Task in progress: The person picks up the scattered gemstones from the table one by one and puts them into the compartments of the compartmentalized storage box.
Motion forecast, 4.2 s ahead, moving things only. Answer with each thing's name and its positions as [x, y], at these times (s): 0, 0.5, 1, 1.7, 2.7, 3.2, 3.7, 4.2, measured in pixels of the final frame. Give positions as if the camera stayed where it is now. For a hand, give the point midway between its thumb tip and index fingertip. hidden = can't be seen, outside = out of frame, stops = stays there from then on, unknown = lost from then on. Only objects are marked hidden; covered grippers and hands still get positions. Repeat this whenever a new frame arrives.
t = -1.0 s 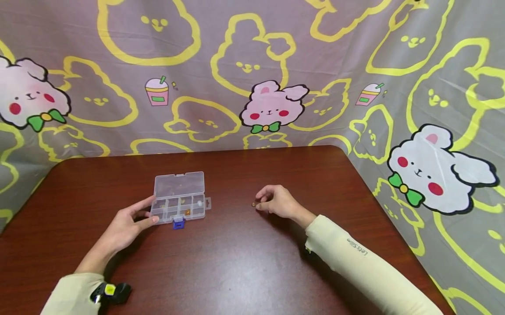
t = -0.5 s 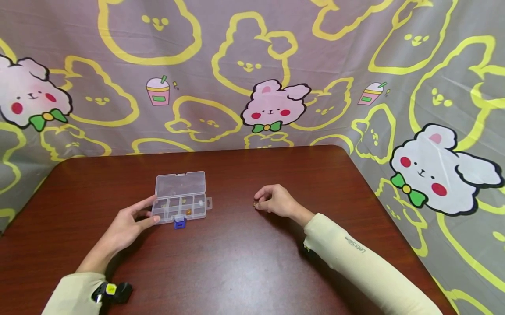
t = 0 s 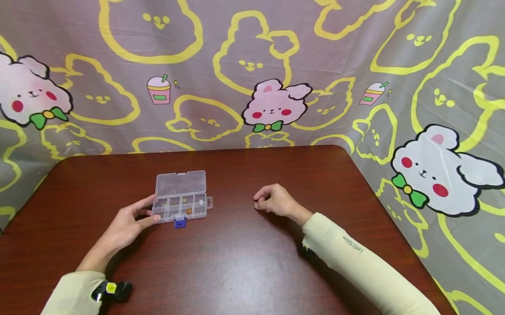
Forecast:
small brown gemstone: [256, 203] [255, 204] [255, 204] [255, 204] [254, 204] [249, 204] [241, 205] [227, 206]
right hand: [254, 204] [254, 205] [254, 206] [253, 206] [253, 205] [248, 206] [240, 206] [226, 207]

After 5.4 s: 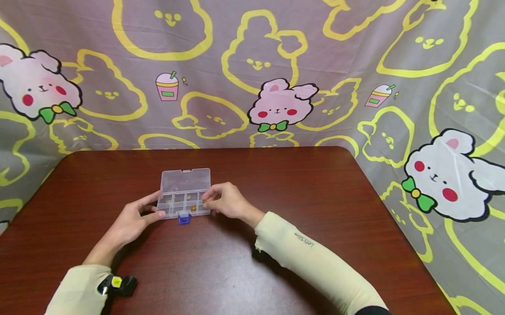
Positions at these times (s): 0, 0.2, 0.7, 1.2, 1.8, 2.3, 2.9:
right hand: [203, 204] [200, 205] [199, 205] [198, 206] [203, 204] [225, 203] [267, 202]

